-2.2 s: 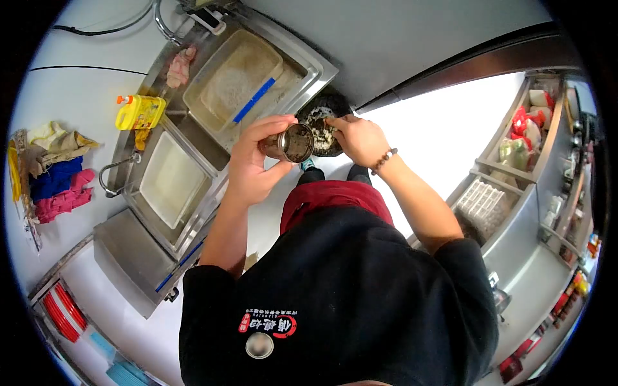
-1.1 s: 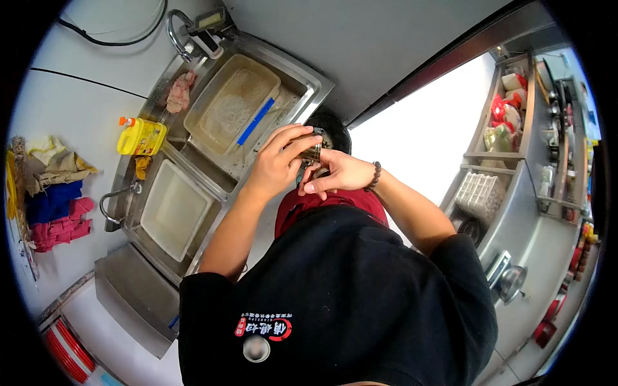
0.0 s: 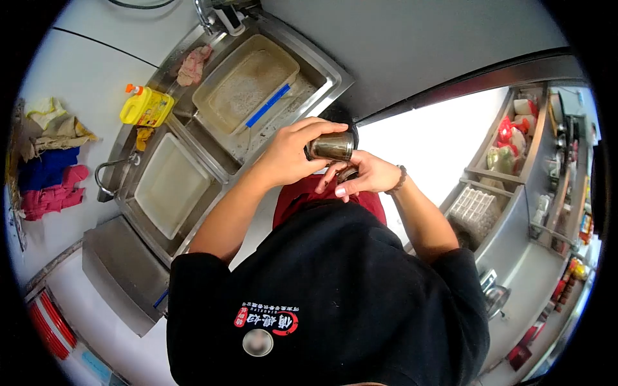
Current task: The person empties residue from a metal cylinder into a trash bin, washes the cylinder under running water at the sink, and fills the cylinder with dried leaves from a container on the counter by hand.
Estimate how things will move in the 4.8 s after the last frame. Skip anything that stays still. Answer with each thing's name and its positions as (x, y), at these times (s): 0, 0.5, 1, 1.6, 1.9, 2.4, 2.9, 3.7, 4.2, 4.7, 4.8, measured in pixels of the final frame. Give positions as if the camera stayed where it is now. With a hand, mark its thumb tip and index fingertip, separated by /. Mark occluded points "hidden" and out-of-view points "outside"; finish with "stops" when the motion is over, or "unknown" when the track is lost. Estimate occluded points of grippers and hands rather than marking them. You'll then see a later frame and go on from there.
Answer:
metal cylinder tea infuser: (331, 147) (317, 153) (304, 145) (319, 146) (331, 133) (339, 124) (400, 160) (242, 74) (207, 73) stops
small dark round lid: (347, 174) (339, 173) (334, 162) (348, 157) (359, 149) (402, 130) (396, 121) (314, 55) (279, 36) (256, 25) (255, 26)
left hand: (327, 157)/(343, 128) (315, 166)/(325, 135) (307, 163)/(311, 128) (312, 153)/(330, 128) (322, 143)/(341, 117) (351, 144)/(333, 105) (408, 174)/(395, 142) (255, 83)/(234, 66) (214, 77)/(203, 68) stops
right hand: (336, 192)/(314, 161) (329, 191)/(317, 168) (337, 173)/(329, 156) (339, 176)/(329, 155) (350, 163)/(343, 140) (391, 141)/(382, 127) (382, 125)/(383, 121) (298, 61)/(304, 58) (252, 19)/(255, 21) (246, 21)/(251, 21) (246, 20)/(249, 22)

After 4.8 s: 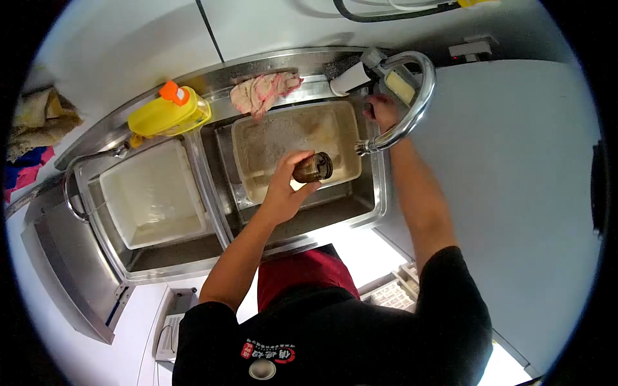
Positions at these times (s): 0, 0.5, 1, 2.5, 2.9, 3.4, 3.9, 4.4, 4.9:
metal cylinder tea infuser: (313, 168) (326, 152) (332, 153) (310, 152) (312, 150) (325, 145) (342, 155) (336, 142) (333, 144)
small dark round lid: (370, 111) (373, 101) (373, 97) (341, 167) (347, 165) (373, 173) (377, 181) (374, 178) (373, 177)
left hand: (317, 187)/(310, 153) (331, 171)/(323, 139) (338, 169)/(330, 140) (319, 165)/(302, 143) (320, 160)/(305, 142) (314, 138)/(338, 142) (327, 148)/(358, 154) (322, 138)/(350, 141) (317, 140)/(343, 141)
right hand: (368, 95)/(368, 98) (374, 85)/(371, 86) (375, 83)/(372, 83) (341, 159)/(341, 157) (350, 148)/(347, 154) (378, 156)/(370, 154) (379, 162)/(375, 153) (374, 164)/(369, 160) (373, 163)/(369, 161)

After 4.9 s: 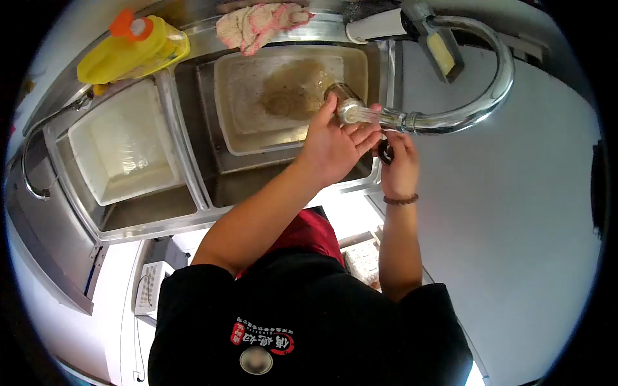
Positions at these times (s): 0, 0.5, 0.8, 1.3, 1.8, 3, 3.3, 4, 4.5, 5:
metal cylinder tea infuser: (346, 103) (349, 111) (357, 114) (352, 120) (342, 113) (324, 115) (320, 138) (317, 100) (331, 109) (335, 114)
small dark round lid: (385, 152) (376, 159) (370, 161) (370, 161) (369, 163) (371, 166) (368, 165) (369, 165) (373, 169) (374, 173)
left hand: (326, 94)/(360, 103) (330, 105)/(363, 114) (353, 122)/(359, 108) (361, 140)/(349, 99) (344, 129)/(339, 88) (333, 129)/(314, 98) (311, 126)/(324, 137) (322, 102)/(323, 103) (343, 127)/(326, 83) (342, 130)/(329, 83)
right hand: (389, 135)/(384, 131) (380, 141)/(374, 133) (374, 142)/(368, 134) (375, 142)/(370, 132) (374, 143)/(369, 132) (374, 147)/(369, 135) (371, 146)/(364, 136) (373, 145)/(366, 134) (377, 150)/(371, 139) (378, 154)/(372, 143)

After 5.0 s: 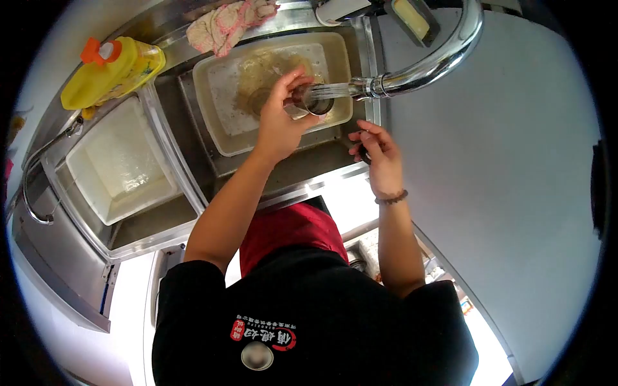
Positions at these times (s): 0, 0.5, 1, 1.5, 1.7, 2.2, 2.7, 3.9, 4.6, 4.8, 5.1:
metal cylinder tea infuser: (313, 98) (307, 99) (309, 100) (306, 98) (303, 98) (296, 108) (306, 98) (257, 123) (284, 179) (275, 197) (234, 130)
small dark round lid: (364, 153) (363, 156) (363, 156) (363, 154) (364, 152) (364, 148) (367, 147) (386, 45) (378, 88) (379, 148) (380, 215)
left hand: (323, 114)/(302, 69) (321, 115)/(301, 73) (319, 116)/(301, 75) (318, 114)/(298, 80) (315, 112)/(295, 80) (277, 101)/(303, 104) (287, 91)/(316, 96) (281, 134)/(249, 105) (304, 179)/(272, 145) (302, 183)/(271, 158) (247, 155)/(228, 135)
right hand: (366, 134)/(359, 124) (363, 137)/(357, 127) (364, 137)/(358, 127) (364, 135)/(358, 125) (364, 132)/(359, 123) (364, 128)/(357, 119) (367, 127)/(360, 118) (373, 36)/(382, 20) (368, 84)/(385, 60) (370, 140)/(382, 118) (373, 212)/(380, 194)

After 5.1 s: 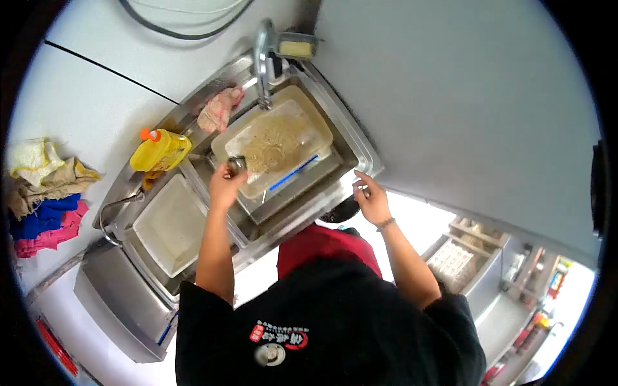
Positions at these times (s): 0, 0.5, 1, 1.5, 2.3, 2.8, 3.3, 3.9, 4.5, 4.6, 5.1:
metal cylinder tea infuser: (236, 166) (398, 228) (475, 297) (511, 262) (551, 208) (558, 181) (556, 171) (562, 178) stops
small dark round lid: (365, 191) (434, 256) (468, 300) (510, 266) (550, 211) (558, 183) hidden hidden hidden hidden hidden
blue tea tin: hidden hidden hidden hidden hidden hidden (579, 217) (579, 217) (579, 217) (581, 215) (573, 201)
left hand: (248, 179)/(234, 171) (403, 238)/(398, 224) (468, 304)/(480, 294) (506, 269)/(514, 261) (548, 213)/(554, 207) (557, 183)/(560, 179) (555, 172)/(556, 169) (562, 178)/(561, 179) stops
right hand: (356, 190)/(357, 174) (435, 251)/(436, 240) (474, 300)/(476, 290) (513, 269)/(514, 258) (552, 213)/(551, 205) (559, 195)/(557, 190) (567, 211)/(567, 211) (582, 204)/(583, 208) (582, 212)/(583, 222) (583, 212)/(584, 220) (575, 196)/(578, 203)

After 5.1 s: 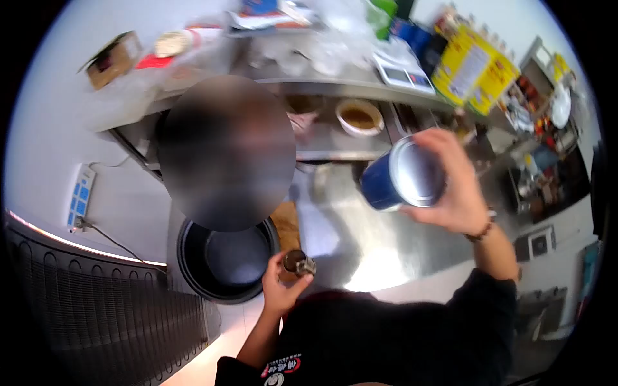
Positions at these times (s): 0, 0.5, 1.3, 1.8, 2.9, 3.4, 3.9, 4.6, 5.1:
metal cylinder tea infuser: (296, 264) (374, 277) (394, 275) (398, 271) (408, 285) (427, 275) (440, 279) (441, 281) (418, 283)
blue tea tin: (401, 176) (394, 250) (396, 261) stops
metal spoon: hidden hidden hidden hidden hidden hidden (507, 108) (507, 104) (457, 233)
left hand: (309, 276)/(289, 252) (383, 287)/(367, 267) (401, 285)/(387, 266) (406, 282)/(391, 264) (413, 295)/(403, 278) (434, 279)/(423, 274) (445, 281)/(437, 279) (447, 282)/(437, 280) (425, 289)/(413, 280)
right hand: (408, 203)/(420, 138) (396, 261)/(407, 238) (401, 264)/(408, 250) (494, 226)/(492, 225) (500, 251)/(505, 238) (517, 119)/(518, 115) (505, 113)/(508, 110) (509, 111)/(511, 109) (462, 236)/(461, 235)

